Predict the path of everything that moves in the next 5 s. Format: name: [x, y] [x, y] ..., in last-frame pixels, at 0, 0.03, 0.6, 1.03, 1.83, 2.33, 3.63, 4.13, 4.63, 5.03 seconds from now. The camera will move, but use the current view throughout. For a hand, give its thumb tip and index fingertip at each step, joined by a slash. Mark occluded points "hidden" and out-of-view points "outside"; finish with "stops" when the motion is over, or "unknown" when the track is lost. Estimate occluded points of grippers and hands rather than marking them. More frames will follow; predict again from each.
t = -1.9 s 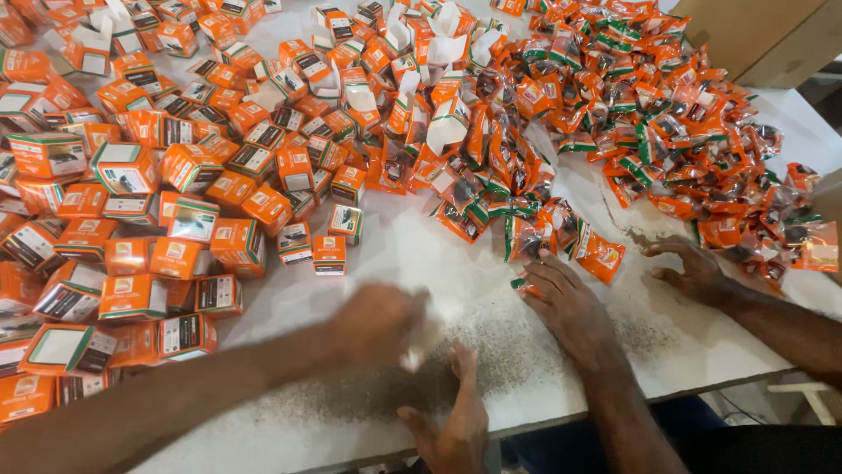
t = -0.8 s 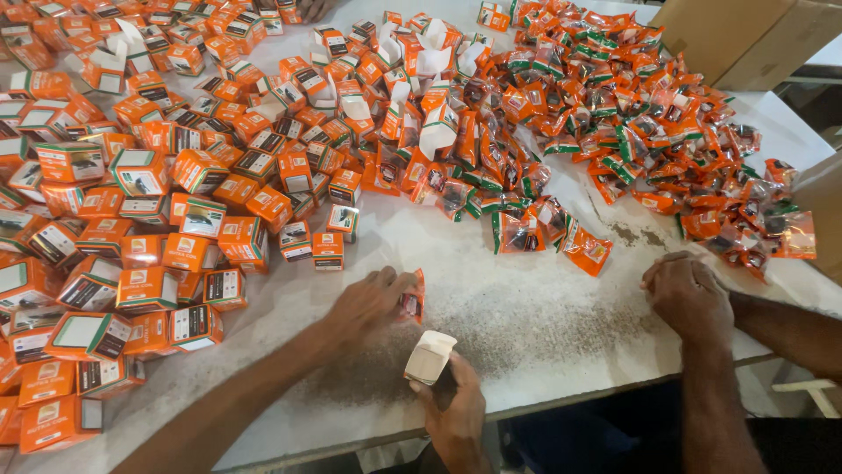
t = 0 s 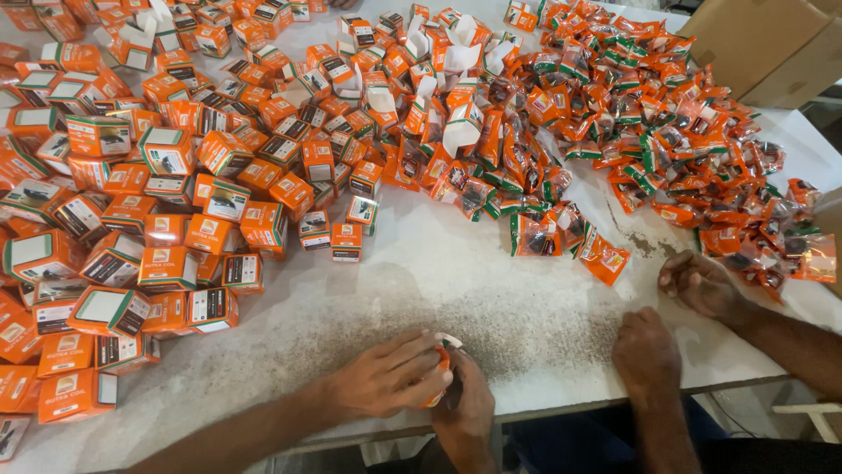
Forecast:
small orange carton: [447, 369] [447, 369] [441, 359] [439, 359] [435, 360] [436, 371] [229, 169] [198, 159] stops
small orange carton: hidden hidden hidden hidden hidden hidden hidden hidden [402, 171] [441, 377]
left hand: [426, 381]/[440, 377] [425, 377]/[439, 377] [430, 364]/[431, 348] [427, 356]/[436, 343] [437, 351]/[438, 350] [427, 399]/[442, 370] [255, 195]/[268, 171] [323, 110]/[293, 46] [393, 212]/[413, 198] [422, 338]/[461, 325]
right hand: [433, 380]/[453, 351] [433, 378]/[454, 351] [423, 381]/[455, 348] [419, 381]/[459, 350] [424, 381]/[455, 351] [428, 380]/[463, 356] [415, 383]/[457, 352] [412, 396]/[440, 366] [411, 396]/[462, 350] [422, 394]/[465, 358]

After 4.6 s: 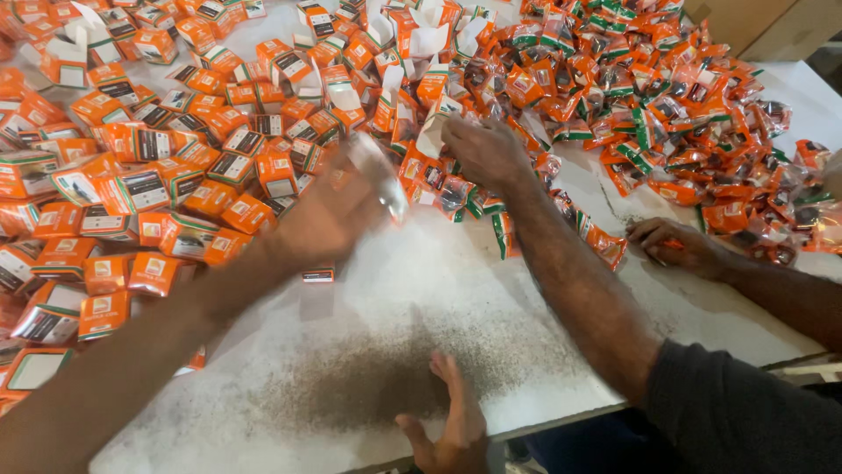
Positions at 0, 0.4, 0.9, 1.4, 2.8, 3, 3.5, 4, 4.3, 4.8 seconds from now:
small orange carton: [374, 174] [436, 393] [422, 390] [438, 418] [423, 380] [420, 376] [418, 380] [428, 392] [419, 393] [419, 389]
orange and green plastic packet: [454, 196] [454, 196] [458, 235] [438, 403] [428, 373] [429, 370] hidden hidden hidden hidden
left hand: [369, 218]/[388, 202] [411, 349]/[450, 334] [448, 245]/[453, 220] [420, 418]/[421, 415] [423, 373]/[421, 341] [427, 360]/[415, 350] [414, 355]/[426, 354] [431, 390]/[438, 369] [422, 399]/[435, 375] [403, 411]/[416, 401]
right hand: [405, 410]/[455, 357] [417, 405]/[460, 362] [414, 395]/[466, 364] [422, 398]/[437, 368] [416, 390]/[459, 359] [420, 392]/[448, 360] [420, 393]/[432, 360] [423, 388]/[439, 370] [421, 389]/[448, 382] [421, 391]/[449, 378]

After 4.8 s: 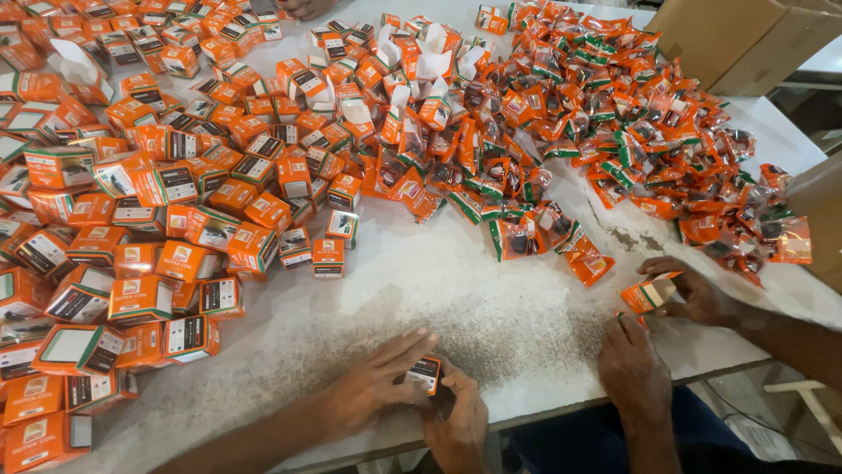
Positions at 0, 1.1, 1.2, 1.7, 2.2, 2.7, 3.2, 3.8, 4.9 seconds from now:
small orange carton: [424, 377] [210, 161] stops
small orange carton: [357, 117] [357, 117] [357, 117] [357, 117] [367, 117] [418, 183] [445, 371] [425, 371] [422, 370]
orange and green plastic packet: hidden hidden hidden hidden hidden [372, 247] [372, 247] [375, 258] [422, 378]
left hand: [402, 410]/[416, 399] [373, 266]/[380, 227] [347, 235]/[349, 206] [318, 190]/[307, 158] [377, 123]/[372, 91] [406, 191]/[409, 174] [439, 363]/[439, 351] [379, 269]/[377, 244] [413, 380]/[419, 360]
right hand: [419, 393]/[446, 379] [411, 396]/[443, 362] [410, 397]/[443, 361] [406, 402]/[437, 366] [401, 409]/[427, 379] [401, 400]/[426, 366] [434, 385]/[463, 346] [423, 389]/[471, 355] [422, 395]/[433, 357]

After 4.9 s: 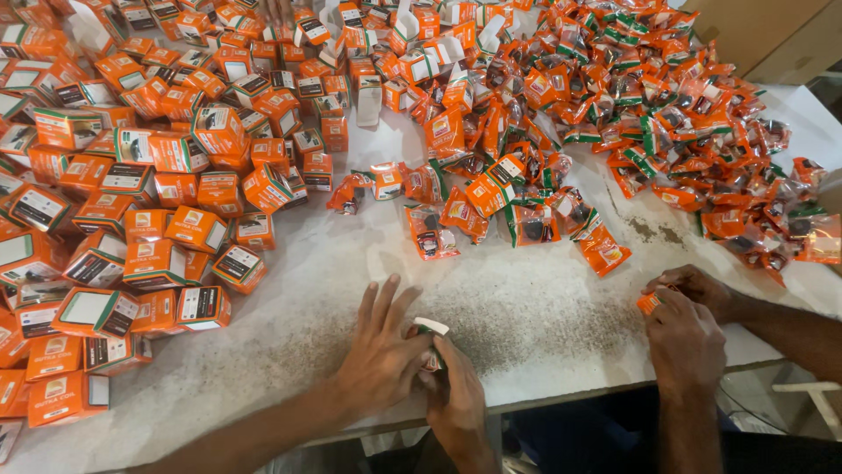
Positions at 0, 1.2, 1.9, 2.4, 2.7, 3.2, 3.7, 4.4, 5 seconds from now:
small orange carton: [429, 350] [421, 348] [429, 355] [424, 357] [406, 343] [292, 220] stops
small orange carton: [496, 186] [496, 186] [496, 186] [496, 186] [496, 186] [501, 178] [473, 349] [429, 354] [429, 348]
orange and green plastic packet: [430, 232] [430, 232] [430, 232] [430, 232] [430, 232] [430, 232] [430, 232] [415, 322] [429, 342]
left hand: [420, 359]/[426, 341] [410, 337]/[434, 333] [416, 366]/[440, 344] [403, 379]/[418, 365] [395, 359]/[410, 333] [504, 223]/[486, 171] [459, 331]/[466, 291] [402, 350]/[403, 335] [419, 384]/[427, 345]
right hand: [428, 375]/[441, 339] [426, 370]/[427, 338] [429, 377]/[437, 347] [425, 372]/[447, 361] [416, 373]/[452, 342] [429, 372]/[476, 334] [451, 367]/[473, 331] [412, 373]/[431, 340] [425, 376]/[431, 338]

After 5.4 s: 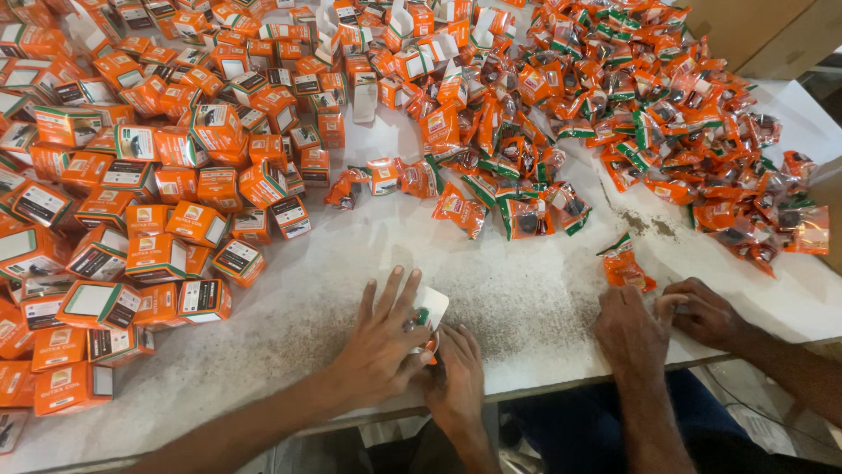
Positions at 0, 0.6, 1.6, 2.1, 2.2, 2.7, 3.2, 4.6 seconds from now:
small orange carton: [426, 342] [427, 340] [415, 338] [423, 343] [419, 348] [419, 349] [293, 252] [152, 193]
left hand: [427, 358]/[425, 337] [422, 361]/[421, 341] [412, 341]/[416, 324] [416, 348]/[429, 324] [414, 371]/[425, 340] [403, 374]/[412, 363] [318, 266]/[336, 238] [373, 215]/[371, 174]
right hand: [421, 369]/[429, 329] [415, 370]/[427, 331] [414, 367]/[422, 331] [415, 367]/[421, 344] [412, 363]/[427, 345] [416, 367]/[440, 349] [410, 363]/[443, 331] [422, 358]/[455, 322]

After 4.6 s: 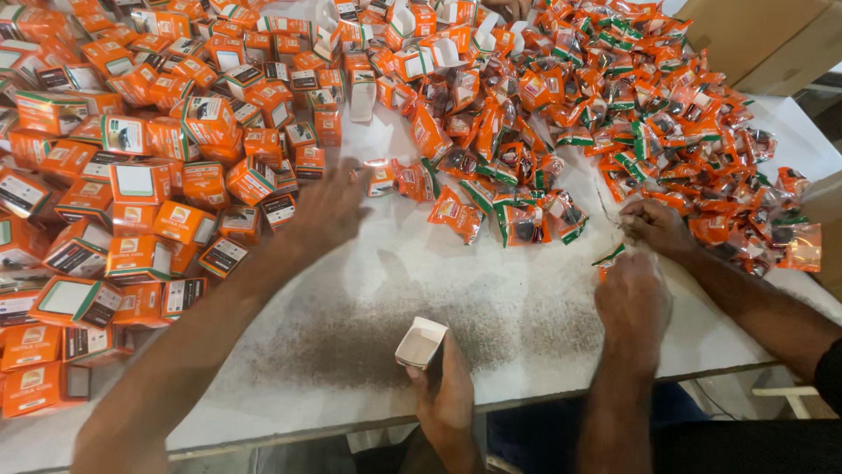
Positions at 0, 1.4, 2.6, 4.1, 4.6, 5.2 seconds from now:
small orange carton: [421, 346] [425, 345] [422, 351] [141, 153] stops
left hand: [367, 216]/[367, 174] [410, 349]/[418, 331] [408, 353]/[426, 338] [390, 72]/[378, 52] [449, 31]/[412, 5] [422, 99]/[415, 82]
right hand: [412, 363]/[447, 327] [405, 366]/[432, 337] [584, 344]/[585, 328] [664, 344]/[654, 317] [685, 361]/[689, 340] [668, 352]/[669, 334]

